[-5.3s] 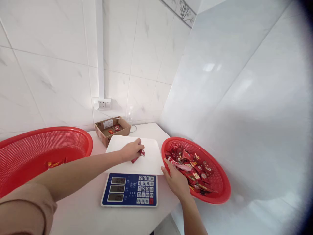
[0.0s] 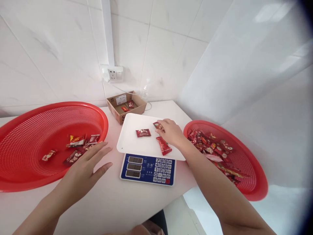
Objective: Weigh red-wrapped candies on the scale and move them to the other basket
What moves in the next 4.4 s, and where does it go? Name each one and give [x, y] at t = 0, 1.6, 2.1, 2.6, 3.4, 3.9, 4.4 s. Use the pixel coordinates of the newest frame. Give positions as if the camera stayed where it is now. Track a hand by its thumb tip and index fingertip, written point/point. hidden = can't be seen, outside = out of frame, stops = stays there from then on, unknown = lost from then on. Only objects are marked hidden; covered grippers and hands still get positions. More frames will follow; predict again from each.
dark red candy with white picture: hidden hidden hidden [202, 135] [148, 143] stops
pink candy packet: [213, 157] [213, 157] [213, 157] [213, 157] [213, 157] [210, 153] [209, 151]
right hand: [155, 129]/[155, 121] [203, 156]/[197, 142] [200, 158]/[200, 151] [203, 135]/[199, 132] [161, 135]/[158, 127] unknown

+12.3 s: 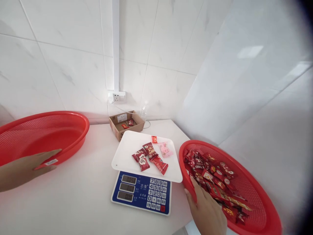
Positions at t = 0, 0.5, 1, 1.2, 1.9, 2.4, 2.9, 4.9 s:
red plastic basket: [50, 153] [60, 170] [48, 157] stops
dark red candy with gold lettering: [150, 151] [150, 151] [150, 151] [150, 151] [150, 151] [162, 156] [160, 154] hidden
bright red candy packet: [159, 164] [159, 164] [159, 164] [159, 164] [159, 164] [166, 162] [165, 159] hidden
right hand: [189, 188]/[192, 180] [189, 187]/[192, 179] [191, 187]/[191, 179] [191, 188]/[191, 179] [190, 187]/[191, 179] [190, 188]/[190, 179] [190, 188]/[191, 178] [201, 173]/[201, 164]

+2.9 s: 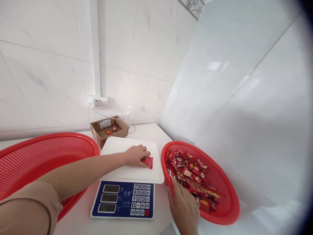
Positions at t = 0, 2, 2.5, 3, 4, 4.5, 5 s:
dark red candy with gold lettering: [144, 159] hidden hidden hidden [23, 187] stops
bright red candy packet: [149, 163] hidden hidden hidden [46, 172] stops
small orange-red candy: hidden hidden hidden [174, 149] [107, 159] stops
red and cream candy packet: hidden hidden hidden [168, 153] [121, 170] [121, 170] [116, 170]
red candy with round white logo: hidden hidden hidden hidden [141, 150] [137, 160] [137, 160]
red candy with pale lettering: hidden hidden hidden hidden [143, 159] [147, 169] [147, 169]
right hand: [171, 188]/[172, 178] [182, 172]/[182, 164] [184, 173]/[181, 167] [169, 151]/[169, 147] [137, 150]/[140, 144] [142, 142]/[145, 138] [104, 177]/[106, 159]

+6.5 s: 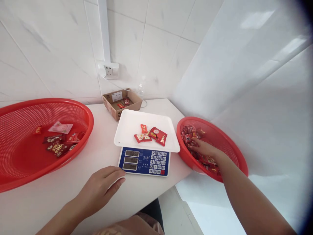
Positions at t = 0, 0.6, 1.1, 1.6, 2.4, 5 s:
right hand: [189, 145]/[190, 137] [188, 149]/[189, 150] [193, 143]/[193, 137] [191, 136]/[193, 137] [181, 144]/[178, 136] [184, 154]/[185, 147]

